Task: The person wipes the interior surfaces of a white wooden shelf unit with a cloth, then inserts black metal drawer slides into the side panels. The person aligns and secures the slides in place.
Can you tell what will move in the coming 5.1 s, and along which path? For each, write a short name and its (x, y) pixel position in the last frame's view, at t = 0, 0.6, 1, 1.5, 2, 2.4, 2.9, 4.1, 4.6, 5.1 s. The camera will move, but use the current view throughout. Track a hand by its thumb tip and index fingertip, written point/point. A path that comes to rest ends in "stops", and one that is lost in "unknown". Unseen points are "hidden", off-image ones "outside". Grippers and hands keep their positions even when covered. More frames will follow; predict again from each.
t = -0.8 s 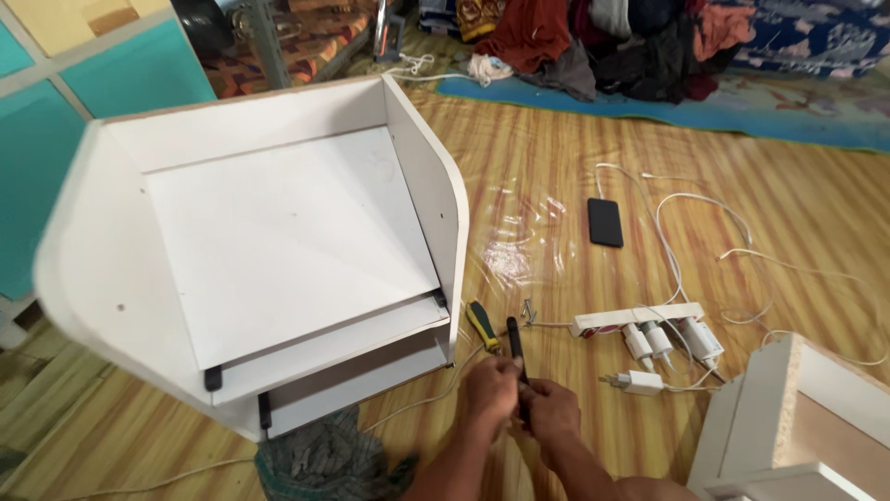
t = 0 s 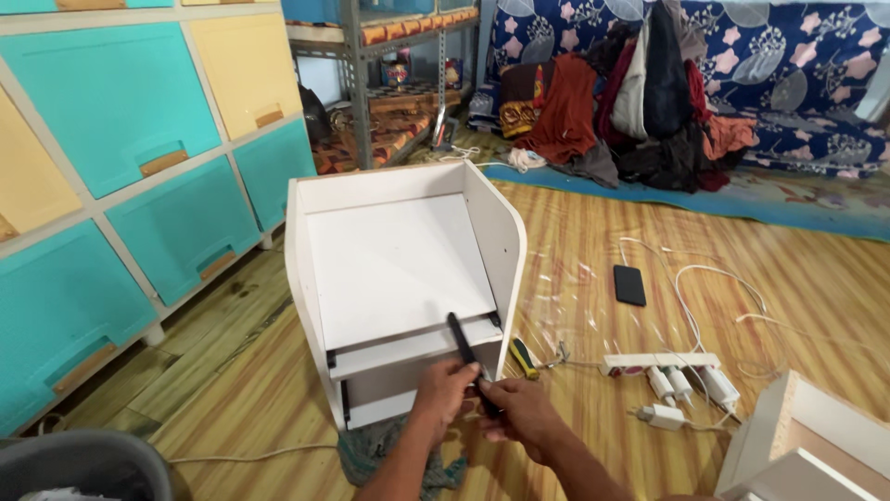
black drawer slide: (473, 365) (430, 352) (441, 348) (457, 349) (436, 334) (451, 308) (462, 298) (455, 227) (455, 223) (463, 210)
white wooden shelf unit: (403, 295) (403, 295) (406, 285) (405, 288) (405, 284) (411, 285) (406, 285) (393, 245) (390, 236) (392, 237)
left hand: (474, 366)/(478, 375) (435, 350)/(439, 356) (445, 349)/(451, 355) (461, 358)/(465, 365) (443, 319)/(445, 332) (454, 283)/(459, 299) (454, 271)/(463, 276) (454, 214)/(459, 222) (454, 211)/(460, 218) (456, 201)/(462, 206)
right hand: (486, 384)/(478, 398) (462, 316)/(458, 323) (456, 308)/(453, 313) (468, 270)/(460, 283) (471, 282)/(460, 285) (495, 279)/(511, 277) (492, 271)/(482, 242) (456, 185)/(456, 170) (462, 178)/(466, 163) (473, 171)/(472, 161)

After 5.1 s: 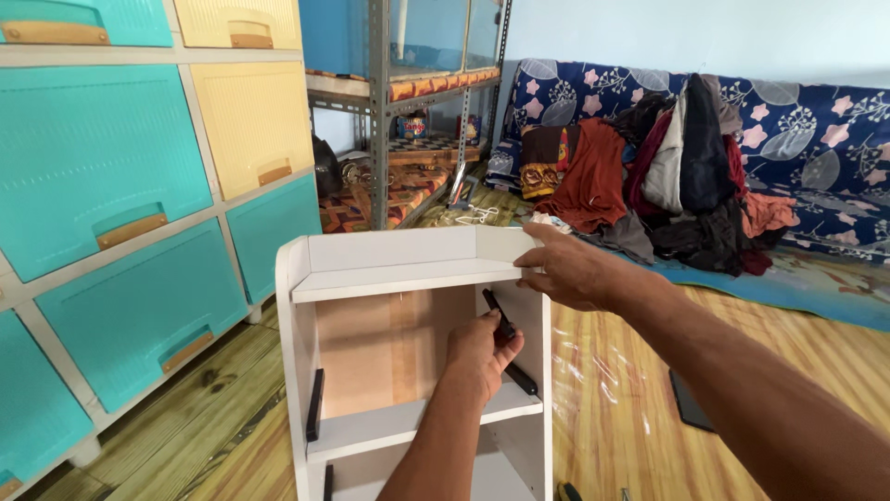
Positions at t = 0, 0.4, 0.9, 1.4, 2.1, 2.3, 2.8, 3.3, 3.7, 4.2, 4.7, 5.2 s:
black drawer slide: (503, 324) (504, 320) (509, 310) (509, 303) (520, 289) (525, 294) (516, 289) (515, 313) (506, 321) (466, 339) (467, 345) (483, 336)
left hand: (494, 311)/(502, 318) (494, 310)/(504, 318) (504, 306)/(514, 308) (501, 298)/(511, 300) (511, 280)/(511, 273) (517, 293)/(525, 285) (521, 279)/(522, 277) (507, 300)/(515, 301) (503, 320)/(510, 313) (474, 310)/(486, 326) (475, 322)/(480, 333) (480, 315)/(487, 318)

